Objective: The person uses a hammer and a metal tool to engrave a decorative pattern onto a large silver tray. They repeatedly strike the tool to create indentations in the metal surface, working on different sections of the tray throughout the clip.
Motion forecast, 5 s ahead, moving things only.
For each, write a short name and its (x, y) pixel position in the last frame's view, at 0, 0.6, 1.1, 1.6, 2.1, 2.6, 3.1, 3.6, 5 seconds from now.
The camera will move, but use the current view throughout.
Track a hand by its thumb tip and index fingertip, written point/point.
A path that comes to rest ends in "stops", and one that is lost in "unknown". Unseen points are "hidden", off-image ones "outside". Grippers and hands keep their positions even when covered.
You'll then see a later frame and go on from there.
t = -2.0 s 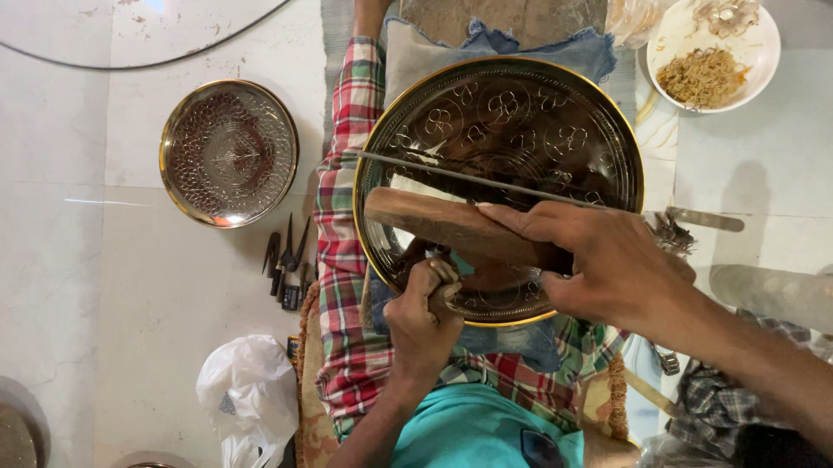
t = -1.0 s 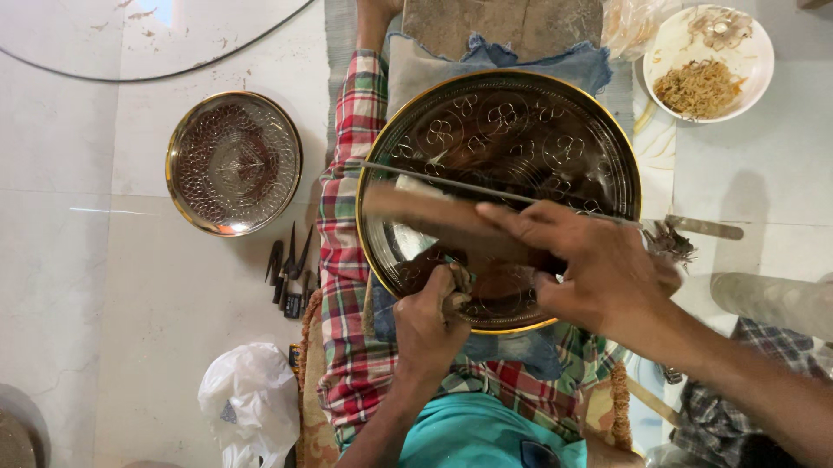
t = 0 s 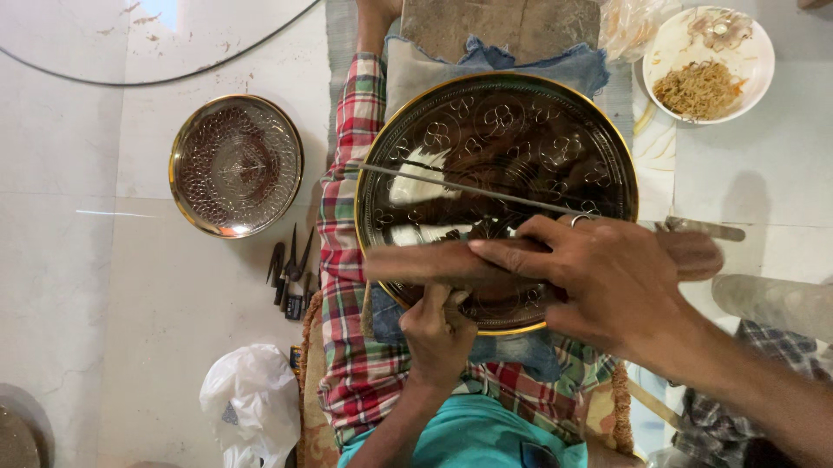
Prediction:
wooden mallet stick: (536, 260) (550, 266) (598, 257) (591, 354) (602, 380) (569, 280) (514, 271) (599, 318) (567, 260)
small metal engraving chisel: (449, 291) (470, 281) (493, 279) (507, 283) (521, 299) (471, 277) (436, 287) (478, 323) (479, 268)
left hand: (447, 295)/(452, 273) (459, 304)/(475, 276) (462, 310)/(489, 275) (464, 303)/(512, 278) (484, 306)/(517, 294) (457, 305)/(477, 268) (443, 289)/(451, 288) (492, 325)/(506, 314) (476, 276)/(494, 248)
right hand: (553, 307)/(485, 238) (561, 303)/(519, 227) (580, 310)/(582, 233) (573, 384)/(605, 326) (574, 396)/(608, 359) (586, 313)/(558, 251) (534, 315)/(508, 242) (545, 352)/(562, 320) (594, 305)/(557, 230)

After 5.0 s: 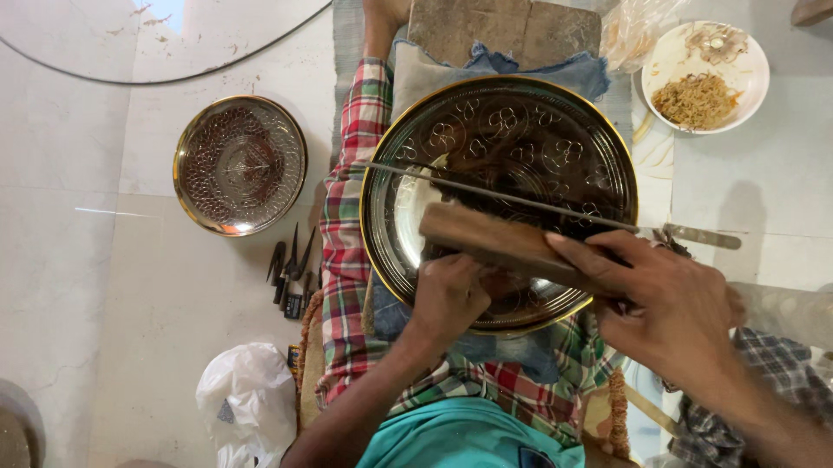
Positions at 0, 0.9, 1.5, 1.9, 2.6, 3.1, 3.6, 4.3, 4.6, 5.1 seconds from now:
wooden mallet stick: (566, 263) (600, 353) (578, 245) (554, 245) (569, 261) (602, 311) (577, 255) (544, 254) (523, 234) (567, 258)
small metal engraving chisel: (479, 269) (471, 227) (475, 245) (467, 256) (463, 263) (503, 251) (469, 248) (453, 272) (474, 249) (493, 251)
left hand: (476, 277)/(494, 249) (466, 246)/(491, 235) (458, 268)/(475, 240) (464, 280)/(467, 255) (465, 284)/(472, 255) (467, 274)/(499, 246) (457, 283)/(467, 246) (461, 282)/(464, 255) (462, 275)/(472, 238) (480, 272)/(501, 242)
right hand: (592, 307)/(556, 232) (570, 381)/(612, 333) (596, 300)/(585, 224) (621, 298)/(544, 225) (616, 314)/(571, 240) (591, 342)/(614, 287) (597, 299)/(572, 218) (580, 298)/(508, 227) (552, 283)/(532, 204) (584, 300)/(574, 227)

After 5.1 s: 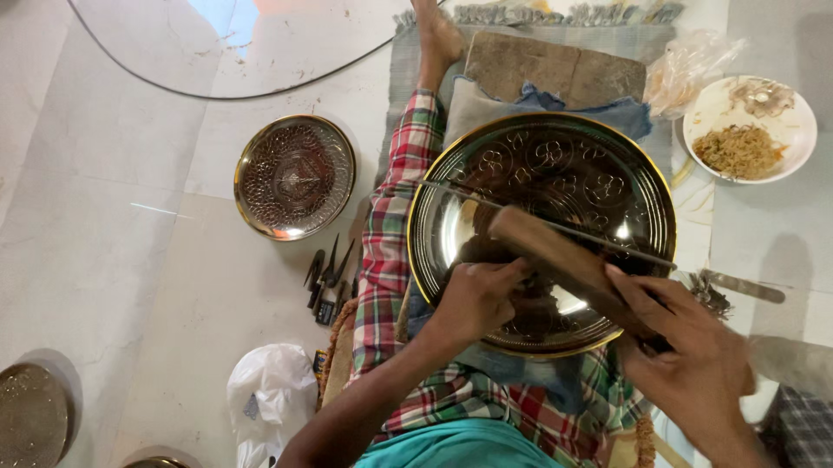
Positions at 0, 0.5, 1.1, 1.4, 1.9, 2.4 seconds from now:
wooden mallet stick: (599, 289) (621, 344) (626, 414) (615, 403) (621, 310) (653, 308)
small metal engraving chisel: (525, 276) (534, 279) (552, 309) (533, 280) (501, 279) (490, 292)
left hand: (510, 294)/(533, 267) (522, 292)/(548, 275) (503, 291)/(558, 298) (507, 294)/(536, 279) (488, 301)/(502, 277) (487, 301)/(491, 270)
right hand: (613, 332)/(607, 258) (626, 381)/(652, 317) (589, 431)/(631, 392) (588, 430)/(632, 390) (630, 360)/(610, 283) (666, 351)/(609, 269)

